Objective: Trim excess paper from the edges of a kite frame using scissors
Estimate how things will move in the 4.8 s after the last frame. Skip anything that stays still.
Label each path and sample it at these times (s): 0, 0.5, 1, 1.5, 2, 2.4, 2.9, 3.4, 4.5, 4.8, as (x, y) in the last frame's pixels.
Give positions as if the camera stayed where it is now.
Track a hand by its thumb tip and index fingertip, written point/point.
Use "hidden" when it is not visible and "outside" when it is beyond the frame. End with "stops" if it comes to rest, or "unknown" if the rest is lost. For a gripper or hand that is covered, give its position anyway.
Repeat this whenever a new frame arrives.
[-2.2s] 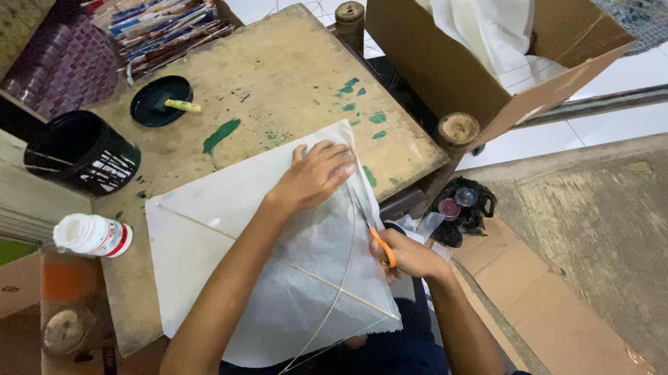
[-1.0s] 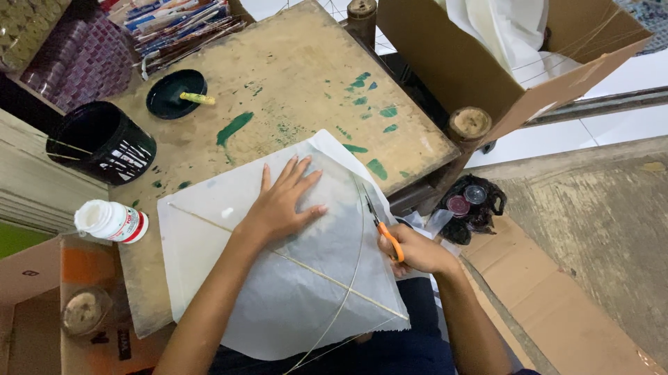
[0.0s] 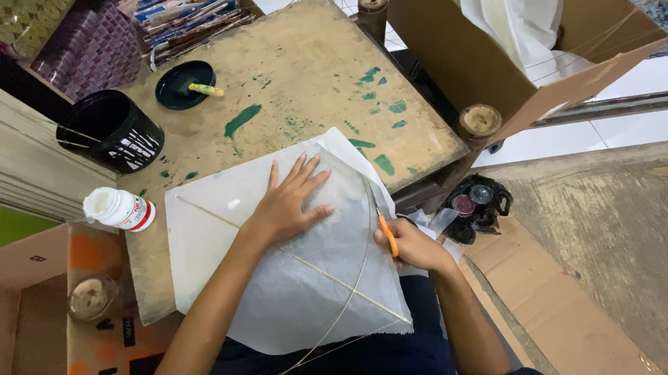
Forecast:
white paper kite with bamboo frame: (291, 251) (288, 251) (290, 256) (291, 262) (291, 268) (291, 270) (290, 276) (289, 280) stops
left hand: (335, 208)/(330, 173) (332, 210)/(329, 174) (335, 216)/(331, 178) (336, 224)/(334, 186) (338, 233)/(338, 195) (338, 238)/(338, 199) (340, 244)/(341, 204) (340, 249)/(342, 209) (341, 254)/(343, 215) (339, 241)/(338, 198)

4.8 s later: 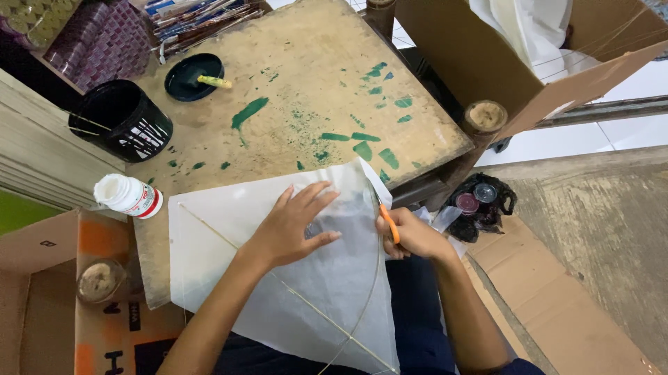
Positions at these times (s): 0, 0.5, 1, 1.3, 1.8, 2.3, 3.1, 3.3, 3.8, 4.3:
left hand: (341, 235)/(340, 193) (350, 229)/(343, 190) (348, 234)/(343, 193) (350, 237)/(346, 195) (351, 242)/(347, 200) stops

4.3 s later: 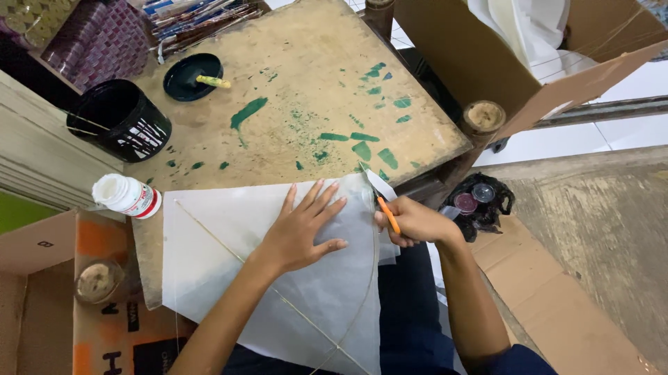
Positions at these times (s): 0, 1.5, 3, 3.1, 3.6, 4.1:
orange-handled scissors: (381, 200) (402, 178) (376, 145) stops
white paper kite with bamboo frame: (277, 277) (273, 224) (289, 176) (291, 174) (301, 170) (304, 167)
left hand: (351, 244)/(346, 200) (349, 180)/(358, 150) (317, 185)/(298, 151) (320, 183)/(302, 147) (340, 175)/(331, 134) (333, 176)/(319, 137)
right hand: (375, 217)/(386, 233) (404, 186)/(386, 208) (368, 154)/(355, 165) (367, 154)/(356, 164) (374, 162)/(359, 169) (371, 163)/(354, 171)

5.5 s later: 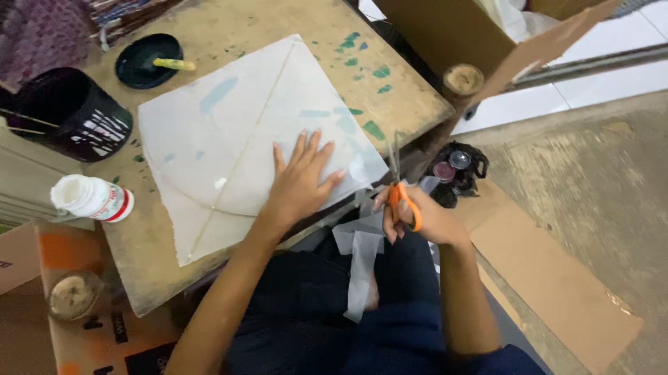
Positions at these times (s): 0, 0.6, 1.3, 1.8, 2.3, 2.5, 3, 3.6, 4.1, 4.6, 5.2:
orange-handled scissors: (399, 187) (399, 221) (386, 209) (384, 204) (387, 205) (386, 206) (386, 206) (386, 207) (385, 204) stops
left hand: (341, 174)/(332, 147) (356, 180)/(346, 155) (360, 183)/(343, 153) (358, 182)/(344, 151) (359, 185)/(344, 153) stops
right hand: (400, 199)/(376, 206) (401, 237)/(392, 247) (390, 222)/(378, 233) (384, 223)/(381, 232) (384, 227)/(386, 236) (385, 225)/(386, 237) (384, 229)/(385, 237) (382, 229)/(388, 239) (383, 227)/(388, 237) (379, 228)/(390, 239) (380, 219)/(392, 235)

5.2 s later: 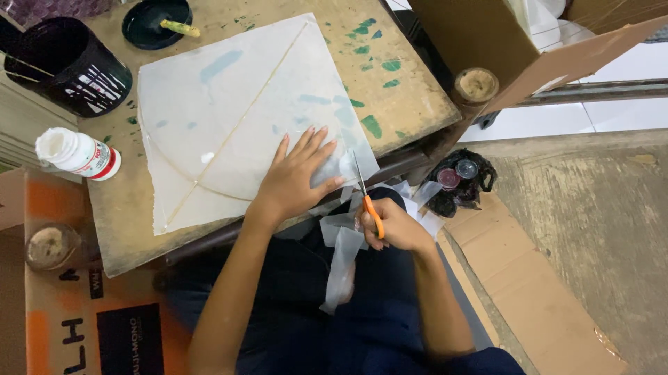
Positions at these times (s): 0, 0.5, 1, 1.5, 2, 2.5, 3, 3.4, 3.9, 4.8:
orange-handled scissors: (366, 197) (367, 194) (365, 192) (365, 186) (365, 187) (365, 181) stops
left hand: (343, 180)/(335, 143) (344, 178)/(336, 143) (345, 180)/(336, 145) (345, 180)/(337, 144) (344, 180)/(336, 144) (345, 178)/(337, 142) (341, 172)/(338, 141) (325, 170)/(338, 138) (313, 145)/(332, 133) (312, 127)/(318, 104)
right hand: (357, 215)/(369, 233) (361, 212)/(367, 229) (354, 213)/(368, 232) (356, 203)/(363, 224) (351, 203)/(365, 226) (354, 197)/(368, 221) (355, 201)/(372, 223) (356, 198)/(369, 219) (354, 196)/(368, 216) (356, 194)/(366, 214)

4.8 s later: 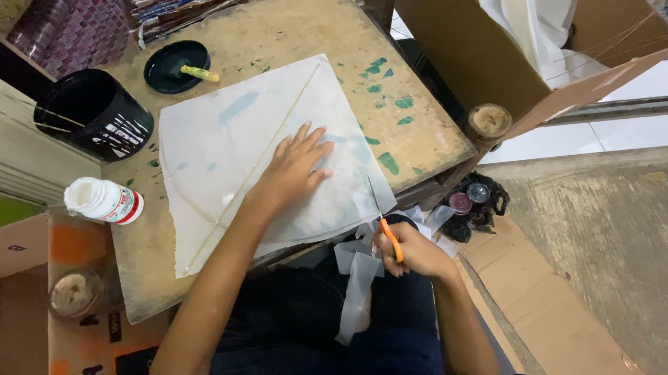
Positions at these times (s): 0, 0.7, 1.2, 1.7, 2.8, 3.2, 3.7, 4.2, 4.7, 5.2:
orange-handled scissors: (383, 221) (382, 222) (381, 221) (381, 218) (380, 220) (379, 217) (378, 216) (377, 212) (375, 206) (378, 206)
left hand: (328, 171)/(333, 147) (326, 173)/(329, 142) (317, 164)/(327, 149) (302, 154)/(317, 141) (312, 151)/(304, 135) (323, 166)/(305, 134) stops
right hand: (375, 237)/(386, 255) (375, 236)/(380, 255) (375, 236)/(378, 255) (378, 228)/(375, 250) (370, 238)/(383, 257) (370, 236)/(383, 254) (369, 233)/(383, 255) (366, 230)/(386, 256) (364, 217)/(388, 251) (374, 215)/(381, 245)

